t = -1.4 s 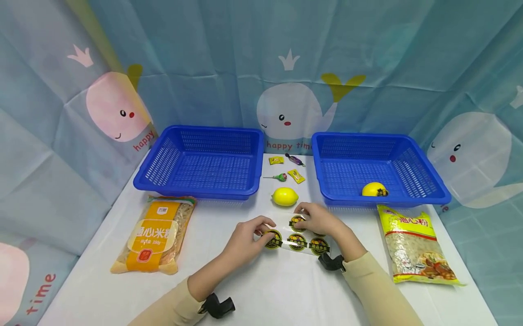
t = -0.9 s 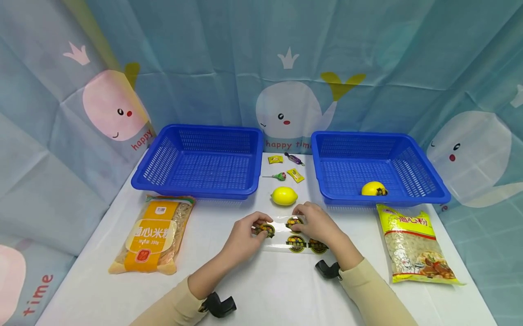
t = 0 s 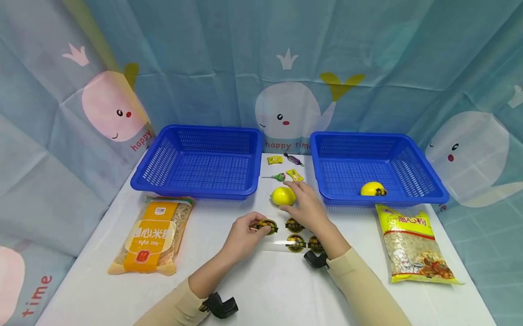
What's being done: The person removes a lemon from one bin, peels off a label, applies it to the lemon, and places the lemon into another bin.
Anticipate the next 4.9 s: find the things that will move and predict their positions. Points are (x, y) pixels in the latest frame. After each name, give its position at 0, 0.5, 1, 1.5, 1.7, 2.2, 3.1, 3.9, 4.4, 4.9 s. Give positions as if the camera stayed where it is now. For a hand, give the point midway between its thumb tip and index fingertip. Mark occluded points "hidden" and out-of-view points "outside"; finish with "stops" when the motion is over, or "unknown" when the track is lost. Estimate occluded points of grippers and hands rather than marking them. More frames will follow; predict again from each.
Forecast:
yellow lemon: (283, 197) (283, 195) (283, 208) (280, 219) (280, 218) (279, 219) (279, 219) (281, 220) (282, 223) (283, 224)
round black and gold label sticker: (266, 226) (268, 226) (266, 222) (269, 219) (268, 218) (269, 219) (274, 220) (280, 221) (282, 223) (283, 225)
right hand: (277, 196) (277, 195) (279, 202) (277, 214) (276, 214) (274, 214) (275, 215) stops

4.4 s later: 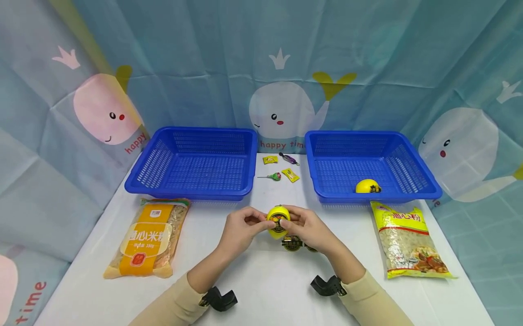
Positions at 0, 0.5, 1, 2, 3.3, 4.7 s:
left hand: (264, 226) (262, 225) (262, 218) (264, 223) (271, 220) (280, 216)
right hand: (273, 218) (274, 217) (275, 213) (273, 215) (315, 200) (428, 183)

